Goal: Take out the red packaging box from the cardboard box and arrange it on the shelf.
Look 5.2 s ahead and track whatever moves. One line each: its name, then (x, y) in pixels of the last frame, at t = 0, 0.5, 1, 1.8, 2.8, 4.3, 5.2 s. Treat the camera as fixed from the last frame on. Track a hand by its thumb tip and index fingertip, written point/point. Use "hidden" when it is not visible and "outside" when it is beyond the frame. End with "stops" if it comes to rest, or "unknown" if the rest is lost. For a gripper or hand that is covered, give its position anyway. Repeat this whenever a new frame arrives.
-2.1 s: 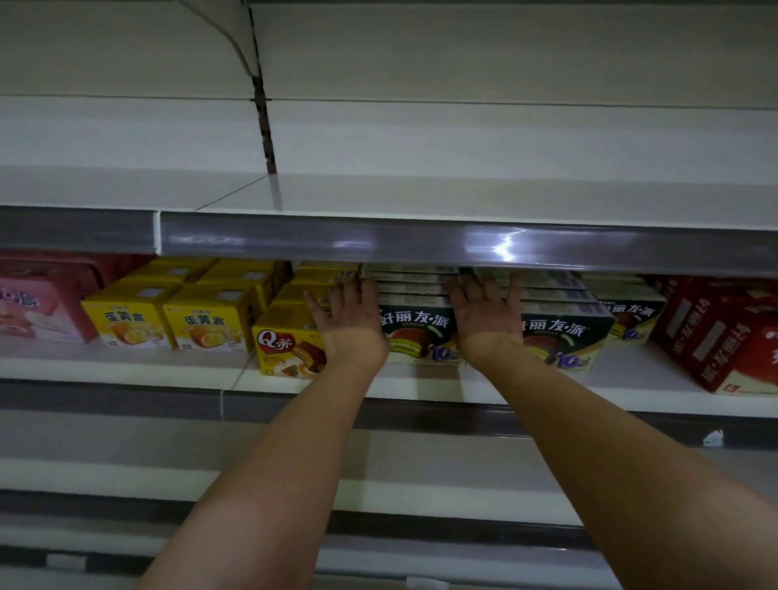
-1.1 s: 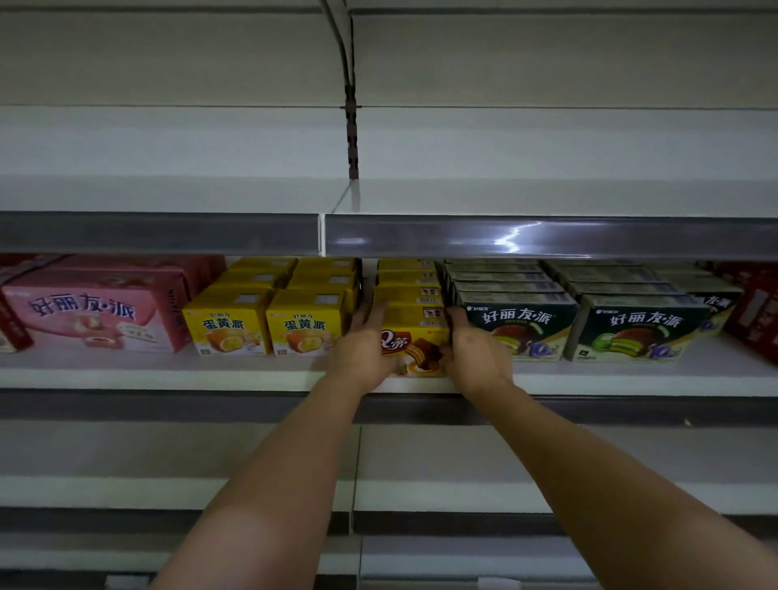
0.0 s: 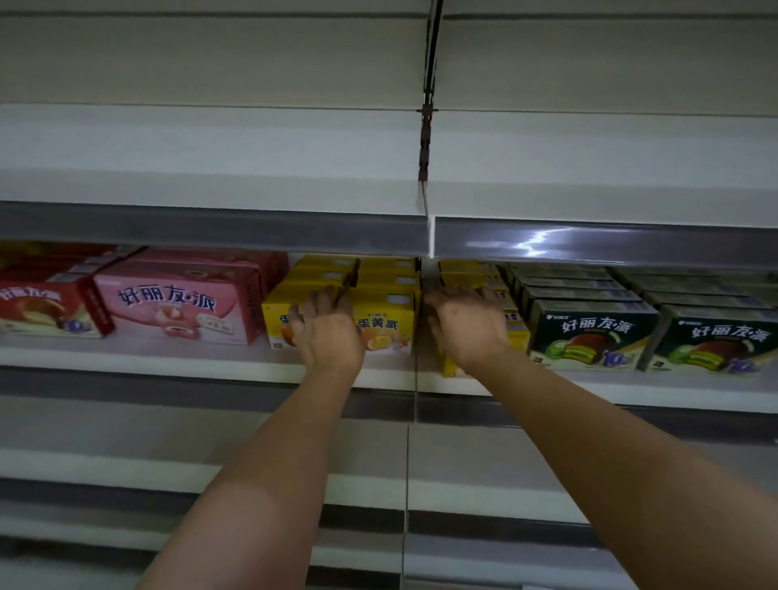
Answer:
red choco pie box: (43, 307) (43, 307) (43, 307) (43, 307) (43, 307) (63, 308) (96, 309)
small yellow egg pie box: (379, 324) (383, 321) (387, 324) (390, 321) (397, 325) stops
left hand: (356, 322)/(343, 285) (359, 318)/(362, 289) (324, 318)/(315, 292) (296, 316)/(285, 291) (154, 330)/(147, 293) outside (27, 304)/(36, 283)
right hand: (435, 311)/(427, 293) (406, 318)/(399, 300) (394, 326)/(399, 285) (356, 318)/(369, 281) (237, 293)/(240, 265) (111, 276)/(115, 285) (62, 284)/(84, 276)

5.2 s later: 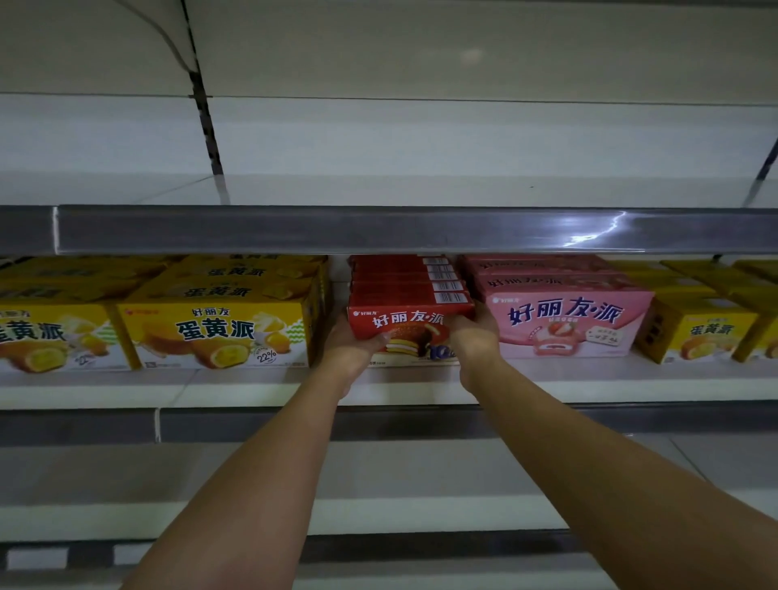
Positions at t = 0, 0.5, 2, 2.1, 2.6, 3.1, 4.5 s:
red choco pie box: (411, 332) (411, 334) (437, 333) stops
large yellow egg pie box: (219, 331) (219, 331) (255, 332) (256, 332) (257, 331) (297, 331) (297, 331)
left hand: (395, 331)/(371, 307) (383, 326)/(358, 310) (152, 329)/(135, 314) (153, 330)/(135, 313) (67, 339)/(42, 321) outside outside
right hand: (443, 306)/(447, 295) (466, 318)/(461, 318) (254, 332)/(284, 324) (256, 329)/(283, 322) (240, 329)/(269, 311) (104, 329)/(126, 289) outside

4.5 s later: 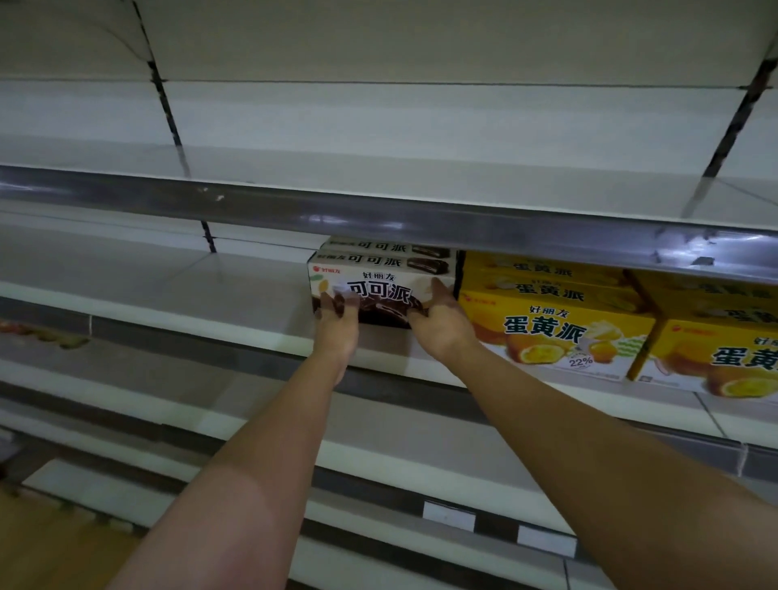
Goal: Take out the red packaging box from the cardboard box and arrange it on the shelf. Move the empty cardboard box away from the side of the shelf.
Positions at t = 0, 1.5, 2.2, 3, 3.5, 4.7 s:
white and brown cocoa pie box: (379, 296) (363, 286) (378, 292) hidden hidden hidden
left hand: (353, 282)/(331, 283) (361, 283)/(363, 292) (683, 396)/(660, 401) unknown
right hand: (411, 306)/(434, 274) (436, 323)/(448, 325) outside unknown

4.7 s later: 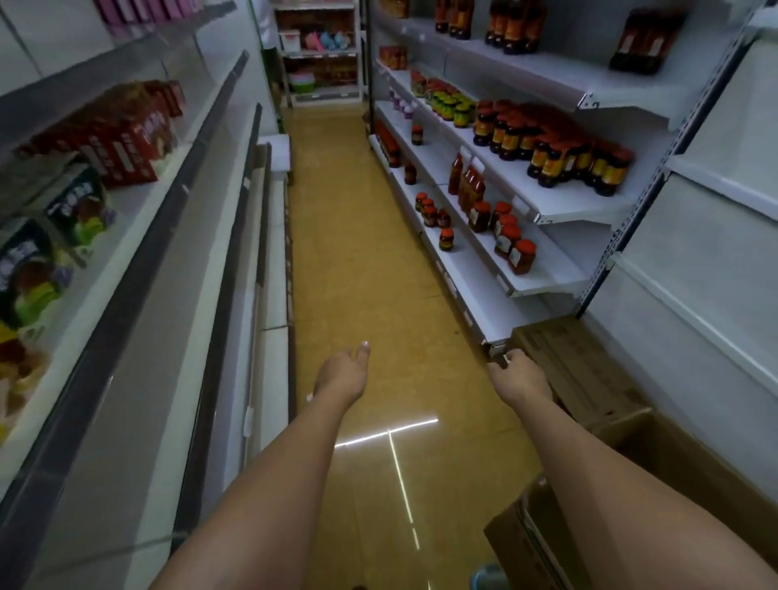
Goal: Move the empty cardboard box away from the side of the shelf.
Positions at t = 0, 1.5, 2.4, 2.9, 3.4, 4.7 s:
open brown cardboard box: (650, 511) outside outside outside outside outside
left hand: (364, 339)/(353, 349) (685, 297)/(674, 311) outside outside (777, 573)/outside outside
right hand: (491, 361)/(505, 357) (690, 384)/(701, 409) outside outside outside outside

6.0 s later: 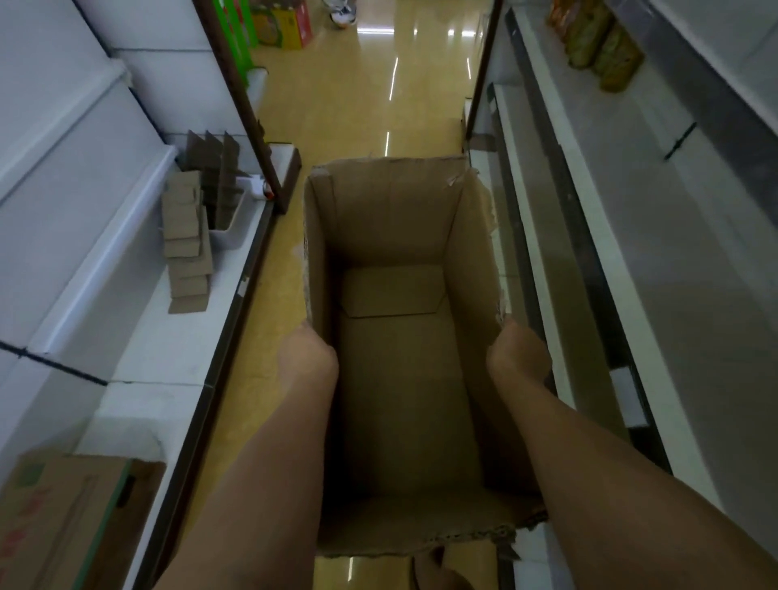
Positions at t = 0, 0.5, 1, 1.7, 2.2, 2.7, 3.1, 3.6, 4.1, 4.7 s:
open brown cardboard box: (407, 359) (413, 218) (389, 127) (386, 44) (363, 12) outside outside outside outside (206, 65)
left hand: (315, 343)/(309, 334) (342, 207)/(339, 204) (336, 117)/(330, 119) (347, 43)/(338, 45) (328, 16)/(321, 21) outside outside outside (207, 7)/(206, 9) (194, 73)/(193, 75)
right hand: (507, 337)/(508, 326) (485, 200)/(485, 195) (445, 111)/(446, 112) (429, 24)/(428, 27) outside outside outside outside outside (211, 51)/(209, 53)

